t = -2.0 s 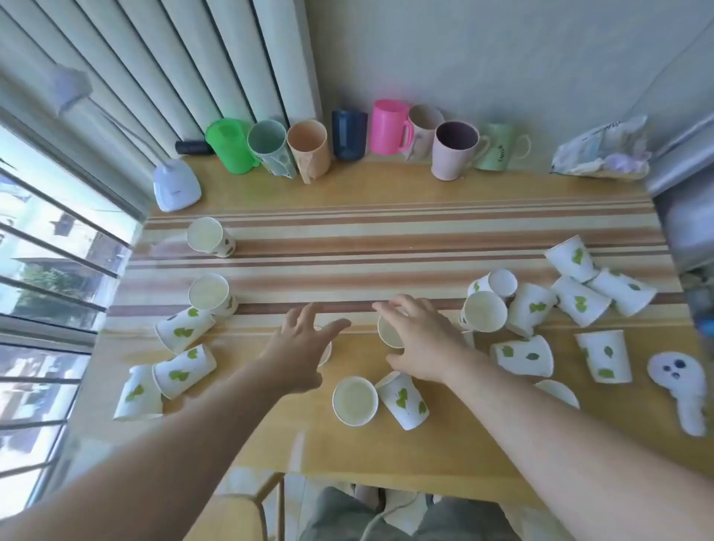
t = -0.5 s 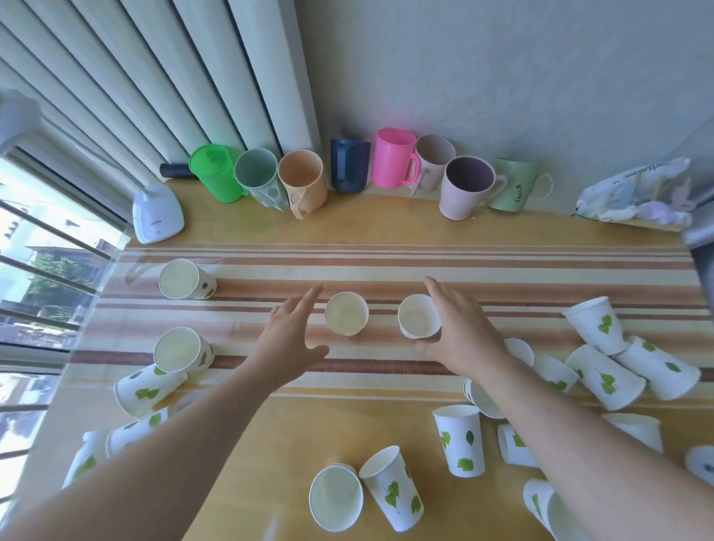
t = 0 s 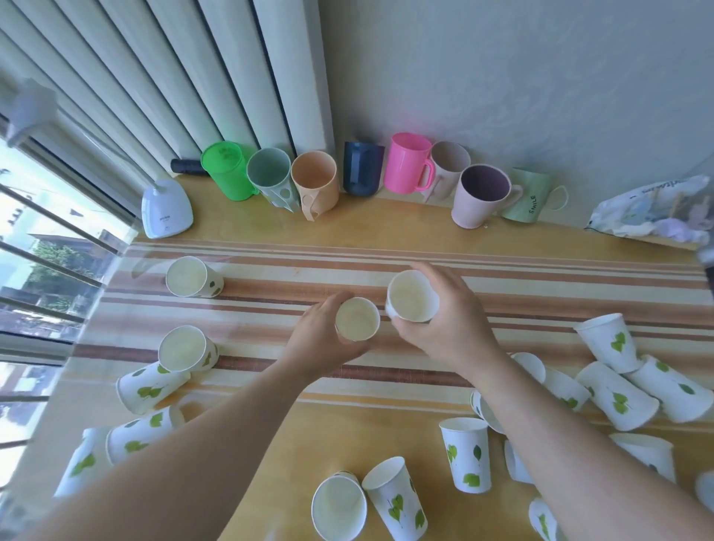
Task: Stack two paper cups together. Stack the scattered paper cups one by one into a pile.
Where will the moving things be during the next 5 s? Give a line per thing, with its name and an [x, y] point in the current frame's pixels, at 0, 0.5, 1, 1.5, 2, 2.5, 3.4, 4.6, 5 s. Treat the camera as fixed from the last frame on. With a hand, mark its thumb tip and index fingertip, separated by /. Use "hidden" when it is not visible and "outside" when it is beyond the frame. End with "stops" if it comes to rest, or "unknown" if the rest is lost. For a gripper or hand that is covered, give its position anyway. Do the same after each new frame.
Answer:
white paper cup with leaf print: [357, 320] [350, 326] [349, 333] [356, 328] [360, 340] [350, 340] [361, 331] [406, 315] [380, 308]
white paper cup with leaf print: [412, 297] [359, 311] [358, 322] [359, 322] [361, 339] hidden hidden hidden hidden
white paper cup with leaf print: [395, 499] [395, 499] [395, 499] [383, 493] [411, 329] [366, 322] [366, 323] [404, 312] hidden
white paper cup with leaf print: [528, 367] [528, 367] [528, 367] [528, 367] [528, 367] [528, 367] hidden [453, 289] [411, 285]
left hand: [374, 342]/[355, 297] [371, 339]/[364, 307] [364, 344]/[356, 298] [373, 343]/[351, 288] [382, 357]/[361, 303] [376, 355]/[368, 310] [380, 352]/[366, 306] [421, 336]/[412, 295] [401, 325]/[389, 288]
right hand: [395, 319]/[413, 265] [345, 332]/[363, 280] [347, 353]/[360, 283] [393, 517]/[371, 440] [400, 357]/[425, 290] [351, 352]/[368, 292] [466, 345]/[478, 316] [447, 318]/[456, 257] [396, 311]/[415, 250]

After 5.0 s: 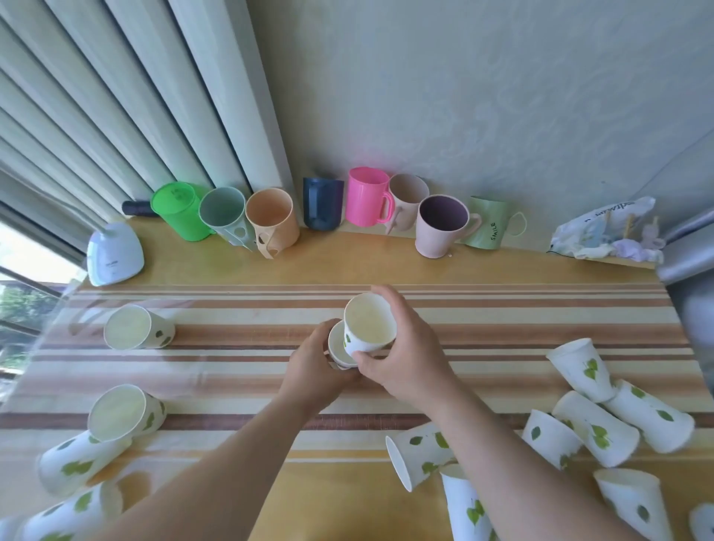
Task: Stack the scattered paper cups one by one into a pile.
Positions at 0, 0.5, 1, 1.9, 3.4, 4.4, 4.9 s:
white paper cup with leaf print: [340, 349] [344, 357] [348, 355] [350, 367] [411, 395] [454, 386] [441, 372]
white paper cup with leaf print: [368, 325] [350, 348] [351, 348] hidden hidden hidden hidden
white paper cup with leaf print: [418, 455] [418, 455] [409, 471] [367, 367] hidden hidden hidden
white paper cup with leaf print: [466, 505] [466, 505] [466, 505] [466, 505] [424, 376] [456, 370] hidden
white paper cup with leaf print: [552, 438] [552, 438] [552, 438] [552, 438] [552, 438] [535, 421] [469, 356]
left hand: [365, 366]/[351, 326] [358, 371]/[352, 333] [365, 378]/[352, 328] [369, 385]/[361, 342] [434, 434]/[430, 386] [471, 414]/[460, 360] [463, 393]/[455, 345]
right hand: [354, 353]/[371, 286] [341, 378]/[356, 307] [427, 488]/[381, 423] [349, 378]/[369, 320] [410, 411]/[437, 347] [537, 414]/[592, 377] [463, 383]/[493, 330]

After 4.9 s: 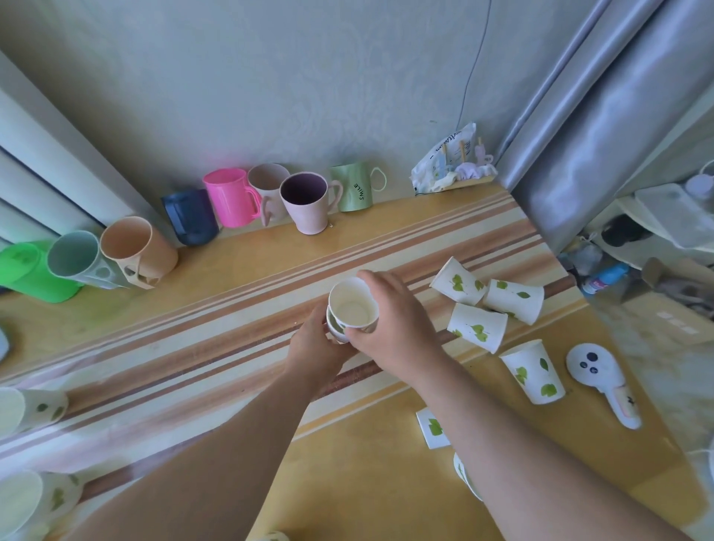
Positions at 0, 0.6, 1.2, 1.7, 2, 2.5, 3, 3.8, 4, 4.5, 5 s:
white paper cup with leaf print: [339, 329] [358, 312] [375, 292] [376, 292] [360, 300] [368, 306] [356, 312] [331, 336] [331, 336] [321, 344] [302, 354]
white paper cup with leaf print: [353, 305] [363, 302] [381, 280] hidden hidden hidden hidden hidden hidden hidden hidden
white paper cup with leaf print: [459, 281] [447, 276] [440, 225] [399, 270] [374, 283] [385, 291] hidden hidden hidden hidden hidden
white paper cup with leaf print: [514, 300] [514, 300] [514, 300] [514, 300] [514, 300] [508, 299] [396, 269] [348, 314] [350, 315] [327, 322] hidden
white paper cup with leaf print: [477, 327] [477, 327] [477, 327] [477, 327] [477, 327] [477, 327] [477, 327] [477, 327] [458, 353] [398, 298] [294, 326]
left hand: [362, 339]/[345, 301] [378, 325]/[356, 290] [392, 310]/[371, 271] [395, 310]/[383, 269] [378, 314]/[364, 279] [390, 322]/[367, 283] [370, 331]/[357, 287] [346, 361]/[329, 314] [348, 360]/[330, 315] [339, 365]/[316, 318] [328, 365]/[314, 335]
right hand: [347, 328]/[360, 274] [437, 284]/[448, 252] [430, 218]/[474, 184] [383, 272]/[398, 251] [363, 294]/[389, 254] [514, 325]/[515, 282] [396, 289]/[396, 246] [393, 336]/[407, 280] [447, 355]/[457, 314] [398, 319]/[403, 277] [289, 359]/[296, 294]

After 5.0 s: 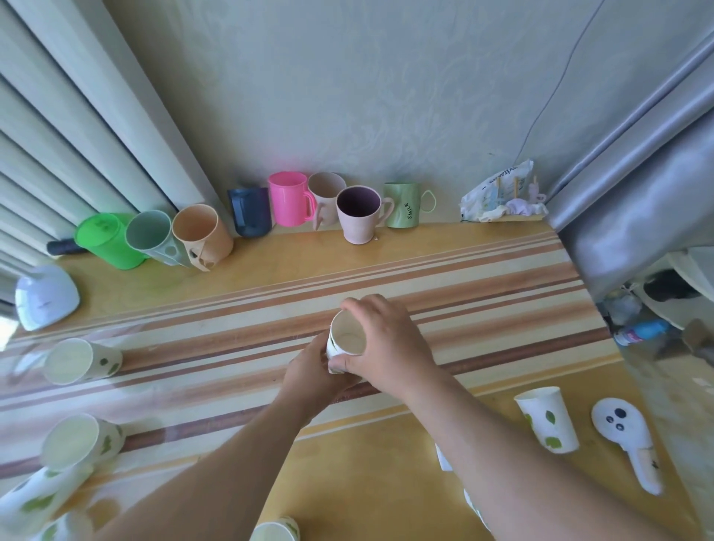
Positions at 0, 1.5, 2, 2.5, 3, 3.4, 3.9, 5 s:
white paper cup with leaf print: [337, 357] [429, 343] [419, 345] [383, 361] [358, 377] [347, 382] [360, 386] [304, 404]
white paper cup with leaf print: [547, 418] [529, 297] [474, 317] [421, 338] [389, 359] hidden hidden hidden
white paper cup with leaf print: [443, 457] [443, 457] [443, 457] [458, 445] [432, 346] [378, 345] [384, 356] hidden
white paper cup with leaf print: [474, 508] [474, 508] [474, 508] [474, 508] [474, 508] [474, 508] [474, 508] [351, 351]
left hand: [360, 373]/[350, 342] [442, 367]/[434, 328] [439, 369]/[427, 331] [400, 387]/[386, 342] [370, 407]/[360, 356] [363, 410]/[353, 361] [372, 416]/[361, 361] [316, 432]/[306, 376]
right hand: [329, 361]/[343, 302] [482, 297]/[499, 280] [445, 333]/[480, 297] [475, 471]/[466, 424] [437, 352]/[443, 317] [356, 359]/[384, 321] [455, 457]/[465, 394] [331, 377]/[352, 340]

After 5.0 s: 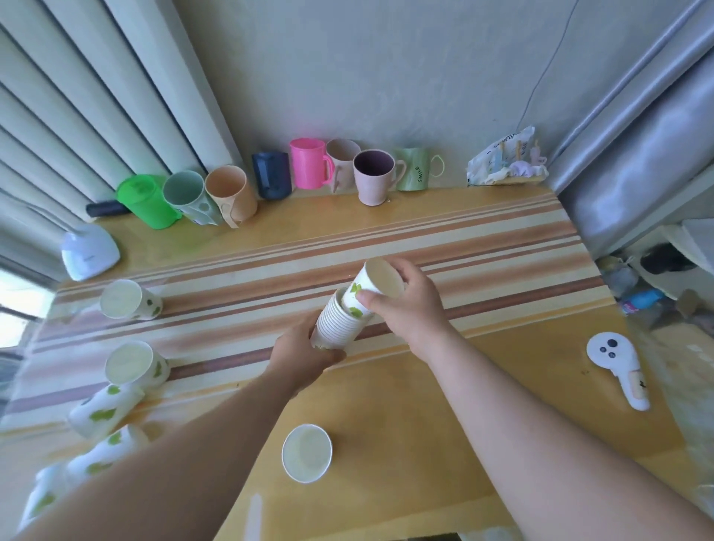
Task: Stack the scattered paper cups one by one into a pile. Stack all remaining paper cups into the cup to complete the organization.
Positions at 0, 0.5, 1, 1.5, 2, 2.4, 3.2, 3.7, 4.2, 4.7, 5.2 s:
white paper cup with leaf print: [331, 334] [303, 338] [269, 343] [274, 347] [287, 344] [289, 342] [252, 352] [190, 413] [172, 437] [221, 388] [246, 366]
white paper cup with leaf print: [373, 287] [321, 309] [286, 312] [296, 315] hidden hidden hidden hidden hidden hidden hidden
white paper cup with leaf print: [307, 453] [307, 453] [307, 453] [347, 288] [325, 292] [311, 315] [267, 320] [189, 379] [173, 396] hidden hidden
white paper cup with leaf print: [136, 365] [136, 365] [136, 365] [136, 365] [136, 365] [136, 365] [136, 365] [136, 365] [141, 353] [199, 332] [234, 339]
left hand: [343, 355]/[332, 311] [317, 361]/[307, 325] [283, 364]/[269, 330] [286, 368]/[275, 325] [301, 367]/[289, 323] [305, 363]/[298, 323] [273, 372]/[258, 333] [213, 417]/[188, 400] [196, 440]/[169, 421] [244, 396]/[219, 370] [262, 396]/[251, 359]
right hand: [360, 296]/[376, 268] [297, 333]/[334, 280] [334, 485]/[276, 426] [338, 279]/[354, 267] [306, 306]/[322, 268] [288, 330]/[307, 291] [259, 285]/[279, 263] [144, 343]/[121, 323] [138, 373]/[118, 351] [178, 355]/[178, 318] [240, 390]/[238, 348]

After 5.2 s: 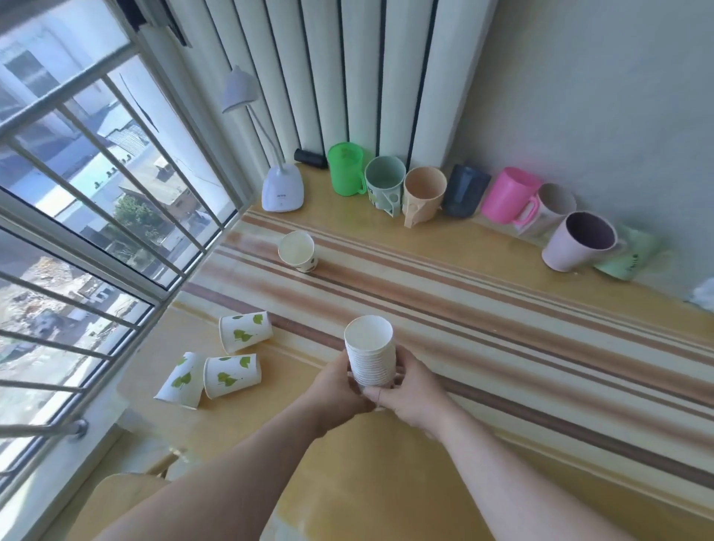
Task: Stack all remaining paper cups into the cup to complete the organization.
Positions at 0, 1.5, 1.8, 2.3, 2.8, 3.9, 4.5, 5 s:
white paper cup with leaf print: [373, 371] [414, 348] [412, 350] [418, 357] [417, 357] [413, 355] [416, 364] [416, 360]
white paper cup with leaf print: [368, 336] [416, 319] [417, 325] hidden hidden hidden hidden hidden
white paper cup with leaf print: [297, 251] [338, 266] [372, 277] [421, 307] [424, 331] hidden hidden hidden
white paper cup with leaf print: [245, 330] [245, 330] [245, 330] [245, 330] [245, 330] [417, 291] [419, 333] [424, 336]
left hand: [373, 408]/[376, 365] [351, 285]/[341, 265] [382, 305]/[371, 266] [422, 340]/[421, 281] [274, 317]/[271, 283] [413, 324]/[423, 250] [411, 357]/[419, 296] [222, 399]/[236, 348]
right hand: [363, 394]/[373, 351] [391, 356]/[424, 335] [389, 355]/[424, 336] [395, 361]/[417, 340] [392, 364]/[419, 343] [389, 361]/[415, 335] [396, 372]/[413, 342] [390, 364]/[416, 343]

